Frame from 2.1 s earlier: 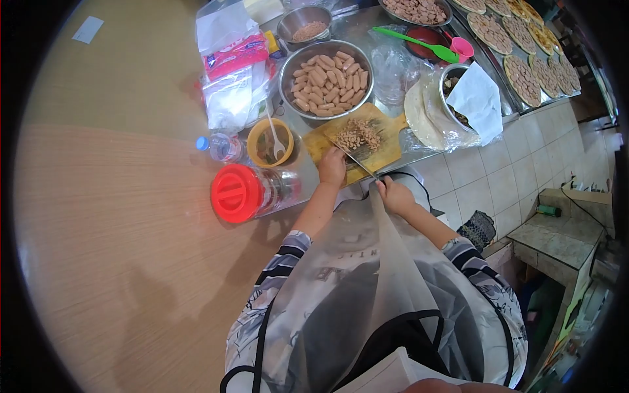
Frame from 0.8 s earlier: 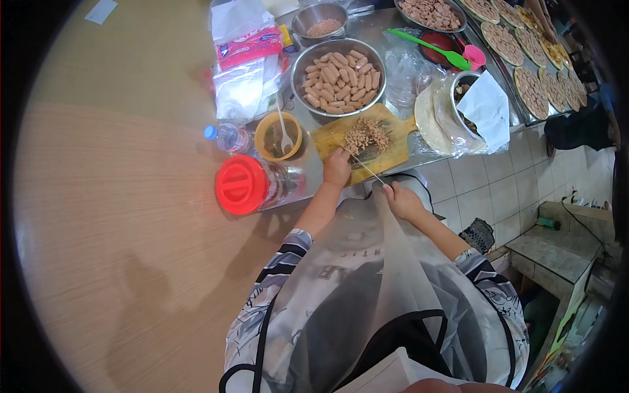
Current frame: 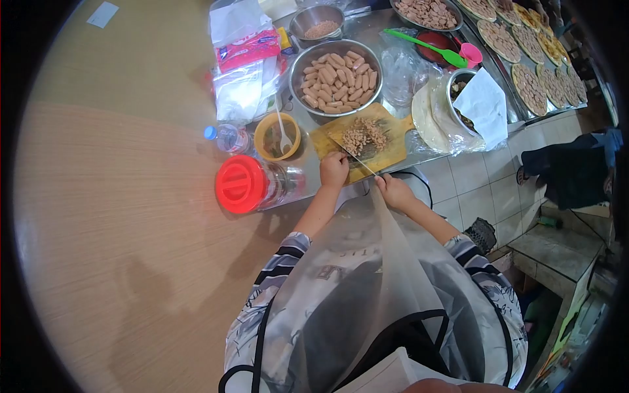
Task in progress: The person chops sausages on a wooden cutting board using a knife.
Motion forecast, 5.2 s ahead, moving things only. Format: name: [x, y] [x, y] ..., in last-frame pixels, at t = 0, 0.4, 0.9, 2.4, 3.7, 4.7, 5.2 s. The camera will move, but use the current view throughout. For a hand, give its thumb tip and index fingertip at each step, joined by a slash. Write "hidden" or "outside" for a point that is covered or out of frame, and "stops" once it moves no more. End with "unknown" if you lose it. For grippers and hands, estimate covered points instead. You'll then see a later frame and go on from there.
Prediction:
kitchen knife: [362, 163] [360, 165] [357, 163] [360, 170] [373, 156] stops
left hand: [345, 158]/[345, 156] [343, 156]/[340, 154] [342, 156]/[340, 156] [338, 160]/[337, 161] [351, 157]/[339, 143] [360, 152]/[344, 132] [358, 149]/[345, 133]
right hand: [378, 178]/[385, 183] [378, 183]/[386, 187] [375, 180]/[383, 184] [378, 185]/[387, 189] [392, 175]/[397, 184] stops

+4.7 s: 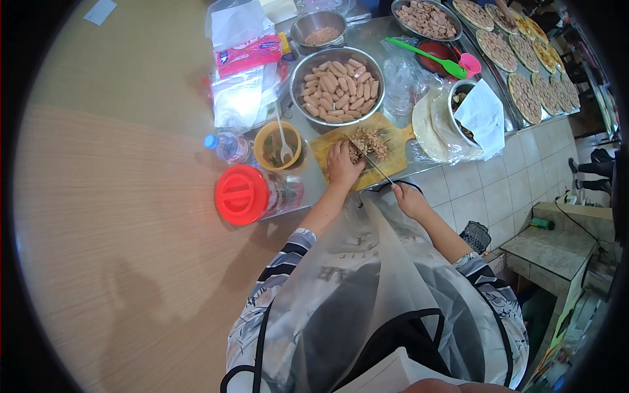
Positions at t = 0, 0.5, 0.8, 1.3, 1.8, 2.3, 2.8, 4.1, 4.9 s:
kitchen knife: [376, 167] [374, 166] [382, 173] [350, 180] [379, 165] [379, 168] [372, 170] [386, 155] [386, 152]
left hand: [362, 161]/[346, 141] [360, 159]/[347, 143] [354, 153]/[347, 142] [323, 171]/[319, 160] [329, 176]/[326, 163] [330, 177]/[328, 164] [333, 177]/[334, 165] [352, 189]/[348, 159] [353, 190]/[348, 159]
right hand: [395, 185]/[401, 193] [390, 186]/[396, 192] [401, 194]/[405, 201] [370, 197]/[374, 203] [395, 182]/[394, 198] [396, 189]/[398, 202] [392, 191]/[395, 191] [404, 177]/[412, 176] [403, 173]/[411, 171]

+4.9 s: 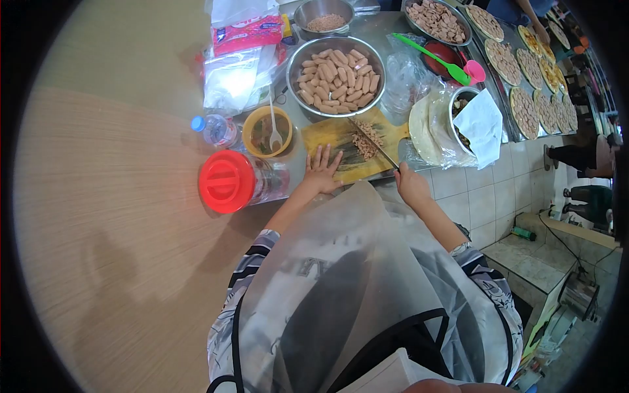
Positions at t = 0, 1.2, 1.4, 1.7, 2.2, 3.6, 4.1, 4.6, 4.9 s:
kitchen knife: [380, 149] [377, 154] [377, 153] [374, 155] [368, 156] [377, 167] [368, 172] stops
small sausage: hidden hidden hidden hidden hidden [338, 140] [337, 151] stops
right hand: [395, 173]/[404, 172] [392, 177]/[399, 176] [391, 176]/[398, 175] [390, 177]/[397, 176] [386, 177]/[393, 176] [389, 189]/[395, 190] [384, 195]/[390, 195] [387, 201]/[395, 200] [386, 199]/[393, 198]

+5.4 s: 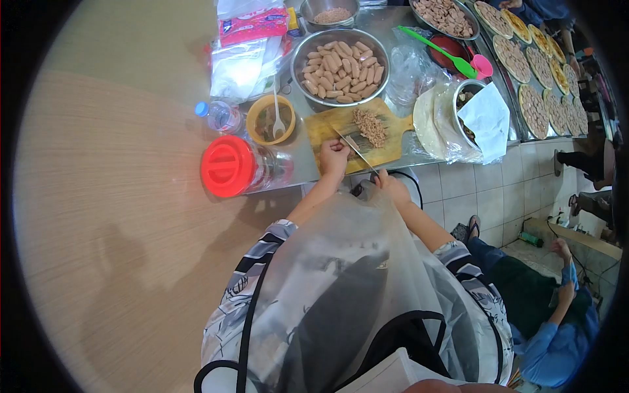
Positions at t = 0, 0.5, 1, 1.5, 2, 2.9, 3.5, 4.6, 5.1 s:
kitchen knife: [361, 156] [378, 174] [377, 168] [363, 159] [373, 168] [372, 167] [354, 150] [374, 170] [393, 170]
right hand: [376, 179]/[383, 178] [400, 203]/[408, 201] [393, 193]/[400, 193] [375, 179]/[383, 177] [389, 191]/[397, 189] [389, 190]/[397, 188] [370, 172]/[379, 172] [392, 196]/[399, 194] [408, 194]/[414, 197]

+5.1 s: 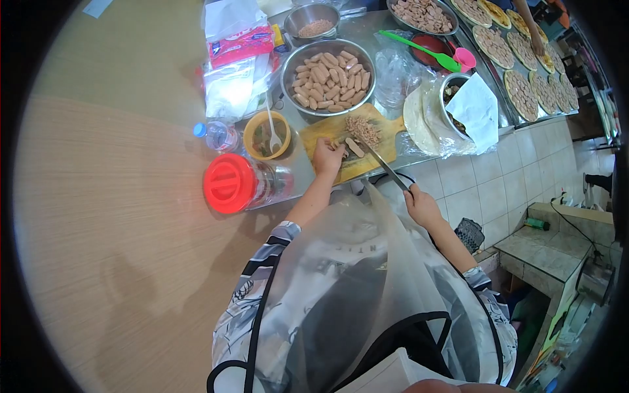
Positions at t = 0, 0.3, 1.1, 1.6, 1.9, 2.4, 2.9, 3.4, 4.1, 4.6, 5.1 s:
kitchen knife: [389, 171] [373, 174] [356, 162] [366, 170] [360, 168] [366, 173] [366, 174] [359, 167] [348, 161] [376, 181] [383, 187]
left hand: [341, 147]/[329, 143] [337, 149]/[332, 147] [335, 151]/[333, 151] [335, 151]/[333, 152] [335, 151]/[332, 152] [335, 151]/[333, 151] [335, 152]/[333, 151] [333, 152]/[332, 152] [334, 152]/[332, 152] [332, 152]/[331, 151] [359, 149]/[348, 142]
right hand: [406, 193]/[413, 195] [391, 195]/[397, 195] [372, 184]/[380, 184] [384, 191]/[392, 190] [379, 192]/[386, 190] [386, 196]/[393, 193] [384, 192]/[391, 190] [376, 187]/[382, 184] [365, 181]/[371, 180] [396, 202]/[403, 200] [404, 208]/[412, 205]

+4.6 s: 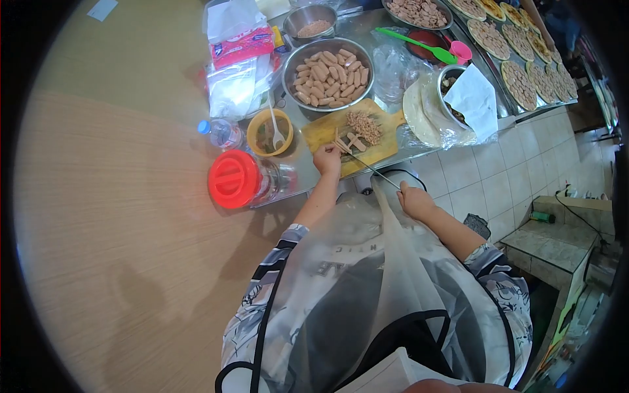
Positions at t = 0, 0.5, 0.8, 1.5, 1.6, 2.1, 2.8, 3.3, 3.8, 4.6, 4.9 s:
kitchen knife: [378, 173] [386, 179] [386, 180] [374, 179] [369, 178] [367, 160] [358, 160] [366, 163] [354, 154] [350, 152] [368, 163]
small sausage: [342, 146] [351, 142] [355, 141] [356, 145] [355, 144] [346, 137] stops
left hand: [334, 147]/[333, 146] [360, 142]/[349, 136] [351, 142]/[346, 136] [357, 148]/[353, 136] [358, 147]/[354, 137] [333, 139]/[328, 140] [330, 144]/[325, 150] [335, 143]/[335, 146] stops
right hand: [399, 193]/[405, 191] [408, 199]/[415, 196] [407, 200]/[415, 199] [395, 197]/[403, 194] [386, 195]/[393, 192] [382, 180]/[389, 180] [375, 181]/[383, 180] [385, 186]/[394, 182] [375, 175]/[382, 174] [368, 171]/[375, 169] [390, 184]/[397, 181]

